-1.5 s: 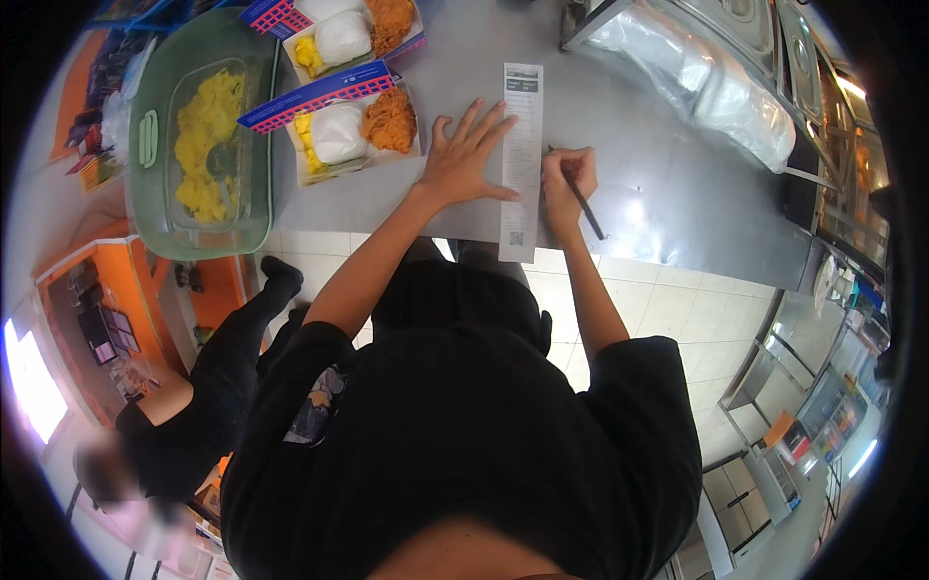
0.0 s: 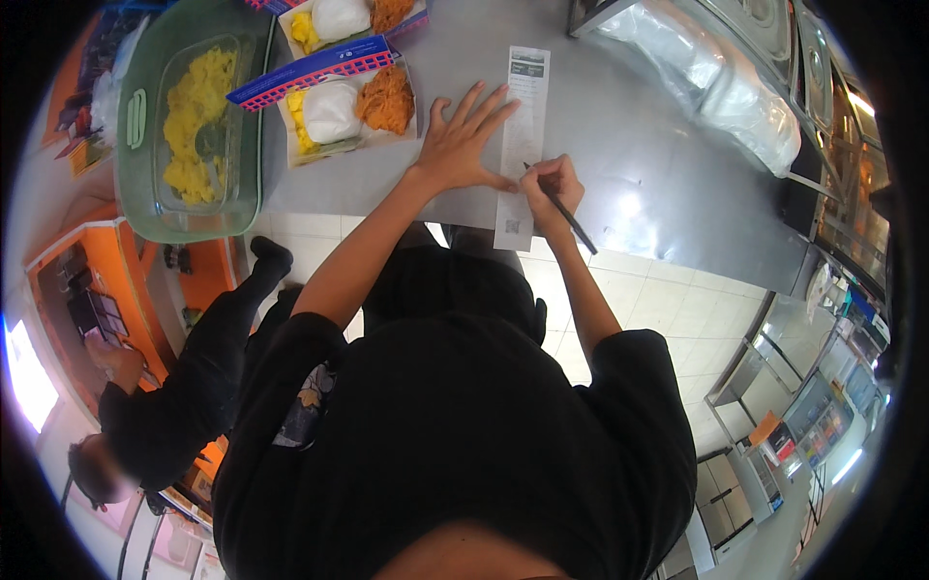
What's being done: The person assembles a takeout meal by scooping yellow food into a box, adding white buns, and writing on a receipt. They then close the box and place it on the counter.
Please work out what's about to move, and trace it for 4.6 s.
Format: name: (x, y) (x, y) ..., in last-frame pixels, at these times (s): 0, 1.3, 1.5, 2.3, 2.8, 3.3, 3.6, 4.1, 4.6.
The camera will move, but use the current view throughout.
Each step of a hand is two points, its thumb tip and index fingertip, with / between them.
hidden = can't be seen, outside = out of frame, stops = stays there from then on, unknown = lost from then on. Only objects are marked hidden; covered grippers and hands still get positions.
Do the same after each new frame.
black pen: (562, 209) (550, 221) (569, 221) (556, 228) (581, 168) (532, 133) (499, 114) stops
printed takeout meal box: (338, 99) (338, 99) (338, 99) (338, 99) (338, 99) (338, 99) (350, 133) (316, 113) (327, 151)
left hand: (509, 189)/(517, 105) (506, 198)/(519, 103) (508, 200)/(520, 103) (504, 208)/(517, 134) (502, 207)/(506, 117) (310, 142)/(289, 131) (331, 149)/(300, 136) (261, 103)/(259, 51) (307, 180)/(283, 145)
right hand: (532, 164)/(544, 170) (519, 177)/(532, 182) (536, 175)/(547, 182) (517, 192)/(530, 196) (523, 168)/(541, 175) (434, 92)/(455, 62) (390, 123)/(436, 80) (426, 36)/(414, 2) (442, 154)/(412, 106)

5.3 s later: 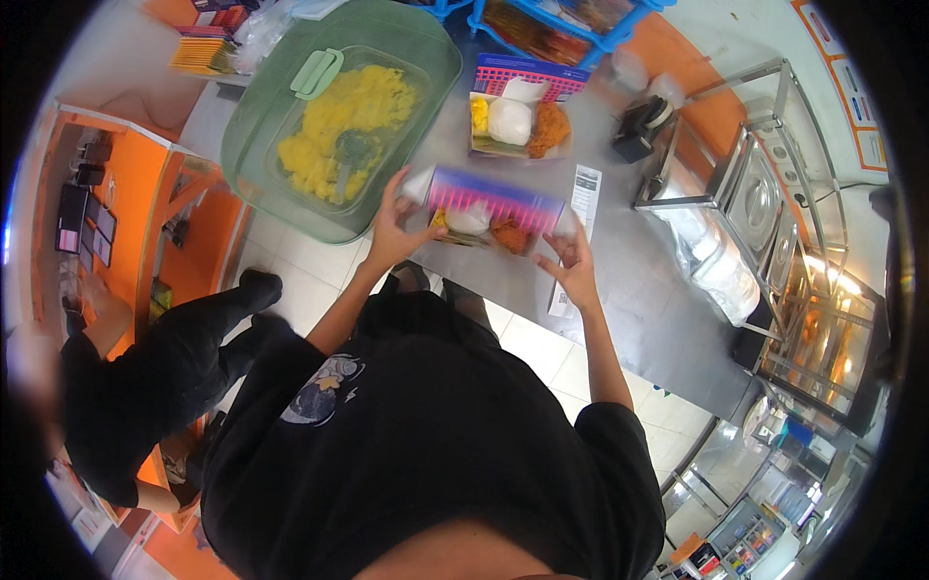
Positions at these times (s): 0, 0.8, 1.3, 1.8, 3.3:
printed takeout meal box: (488, 210) (490, 207) (502, 184) (490, 208) (483, 216)
left hand: (446, 231)/(422, 175) (447, 209)/(441, 159) (483, 167)/(440, 129) (435, 192)/(447, 166) (457, 216)/(436, 181)
right hand: (533, 259)/(553, 213) (558, 230)/(538, 199) (567, 200)/(558, 194) (554, 223)/(550, 193) (515, 239)/(524, 232)

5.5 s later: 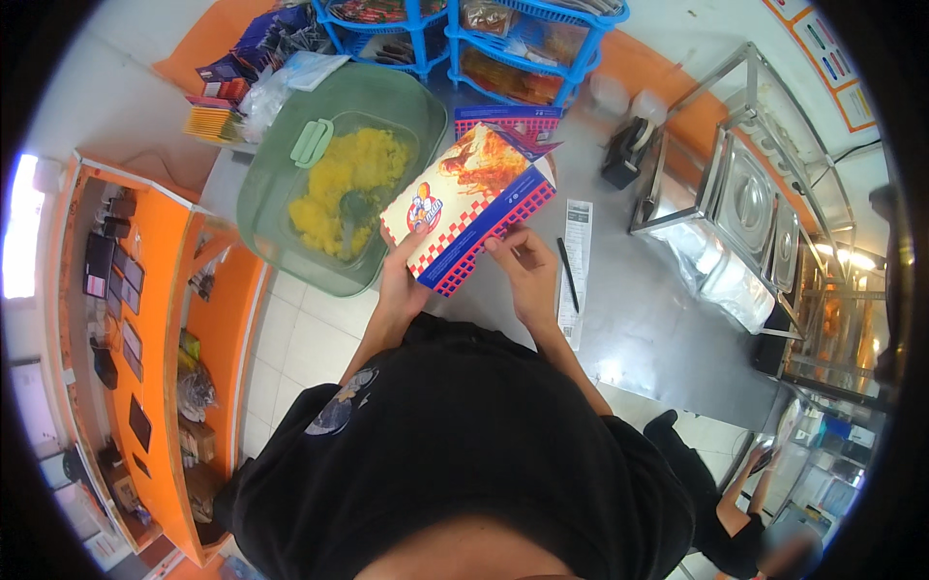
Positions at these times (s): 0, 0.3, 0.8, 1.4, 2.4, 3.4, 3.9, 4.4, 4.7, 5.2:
printed takeout meal box: (467, 206) (465, 234) (468, 272) (446, 261) (453, 237) (457, 234) (462, 226) (466, 227) (470, 226) (465, 233)
strip of clear tape: hidden hidden hidden hidden hidden hidden hidden hidden (565, 188) (549, 209)
left hand: (417, 224)/(423, 211) (406, 245)/(410, 233) (426, 254)/(468, 243) (430, 264)/(448, 212) (436, 233)/(439, 199) (440, 224)/(449, 198) (446, 210)/(451, 189) (455, 229)/(461, 192) (452, 238)/(452, 180) (447, 241)/(457, 192)
right hand: (492, 243)/(497, 251) (503, 264)/(512, 265) (491, 301)/(501, 279) (560, 250)/(551, 205) (628, 172)/(628, 175) (632, 178)/(647, 190) (618, 181)/(636, 199) (601, 181)/(619, 169) (560, 213)/(570, 173) (533, 223)/(551, 201)

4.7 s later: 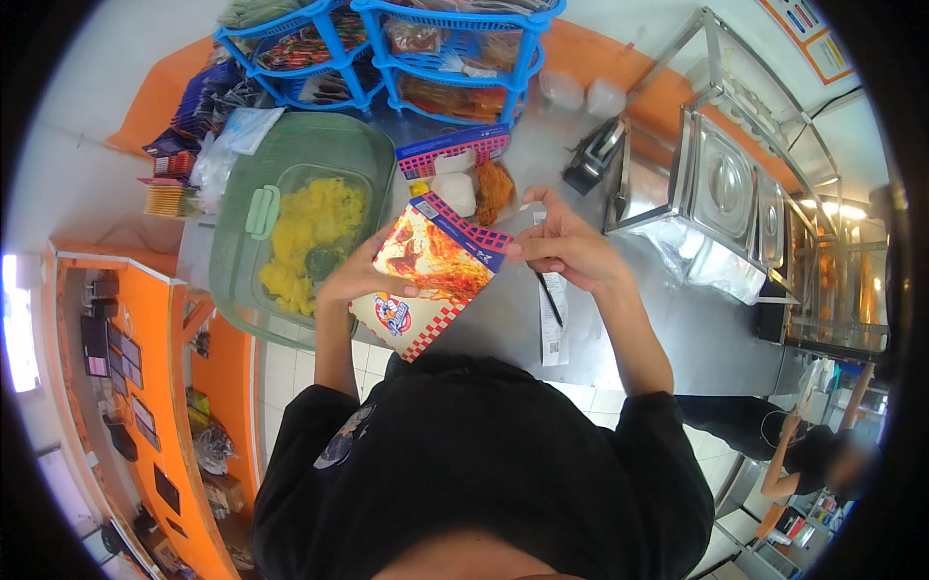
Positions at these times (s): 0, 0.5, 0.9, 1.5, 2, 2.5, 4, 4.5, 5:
printed takeout meal box: (430, 275) (428, 282) (430, 235) (407, 209) (402, 218) (400, 219) (403, 231) (415, 236) (417, 244)
strip of clear tape: (520, 220) (508, 244) (522, 230) (503, 277) (532, 251) (514, 234) (524, 214) (529, 214) (502, 214)
left hand: (415, 290)/(408, 222) (411, 293)/(416, 233) (394, 216)/(418, 210) (362, 186)/(392, 174) (364, 200)/(393, 183) (363, 208)/(397, 187) (359, 217)/(393, 196) (373, 218)/(409, 198) (374, 215)/(415, 200)
right hand: (517, 252)/(524, 200) (491, 266)/(510, 231) (504, 244)/(525, 220) (500, 282)/(507, 269) (479, 263)/(528, 231) (486, 237)/(517, 221) (490, 231)/(526, 211) (486, 232)/(528, 212) (493, 256)/(503, 249)

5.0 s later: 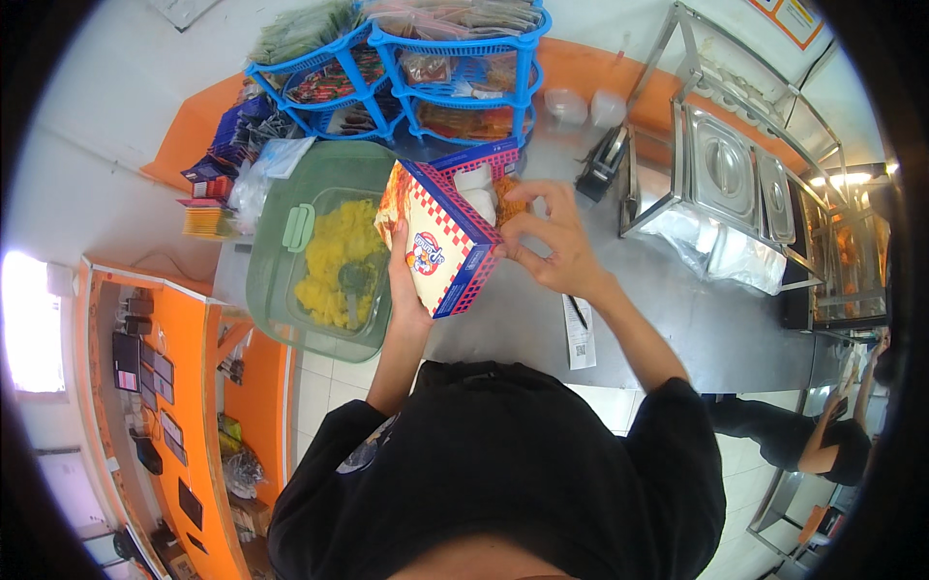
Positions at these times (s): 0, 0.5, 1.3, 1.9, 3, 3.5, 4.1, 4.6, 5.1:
printed takeout meal box: (437, 238) (442, 241) (504, 253) (488, 308) (661, 288) stops
printed takeout meal box: (483, 175) (483, 175) (483, 175) (483, 175) (476, 197) (480, 194) (490, 200) (494, 221) (488, 225)
left hand: (400, 222)/(436, 209) (414, 221)/(448, 214) (420, 239)/(448, 229) (496, 299)/(496, 272) (465, 176)/(422, 174) (424, 212)/(422, 195) (441, 209)/(436, 178) (448, 263)/(453, 227) (480, 265)/(458, 235)
right hand: (507, 248)/(514, 238) (517, 264)/(511, 240) (483, 305)/(501, 216) (538, 322)/(544, 316) (556, 226)/(563, 228) (522, 162)/(520, 138) (550, 168)/(529, 144) (552, 246)/(537, 211) (536, 232)/(536, 209)

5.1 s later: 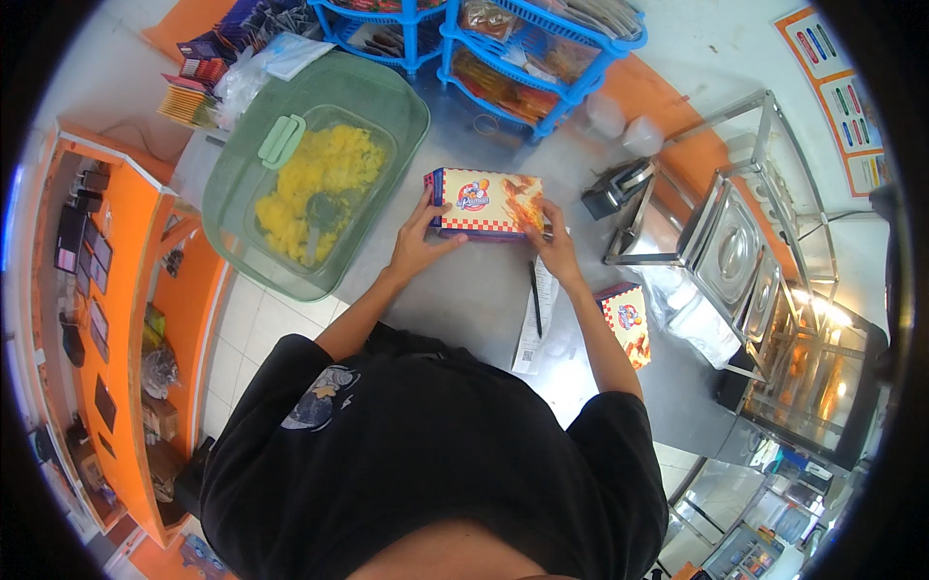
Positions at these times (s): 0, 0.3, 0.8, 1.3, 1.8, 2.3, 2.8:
left hand: (460, 238)/(448, 200) (465, 231)/(445, 190) (467, 210)/(449, 181) (472, 208)/(451, 174) (459, 219)/(420, 183) (437, 190)/(448, 195) (437, 191)/(454, 190)
right hand: (527, 226)/(536, 203) (510, 232)/(518, 201) (499, 220)/(492, 201) (487, 240)/(493, 198) (613, 187)/(610, 196) (598, 207)/(593, 210) (495, 209)/(505, 232)

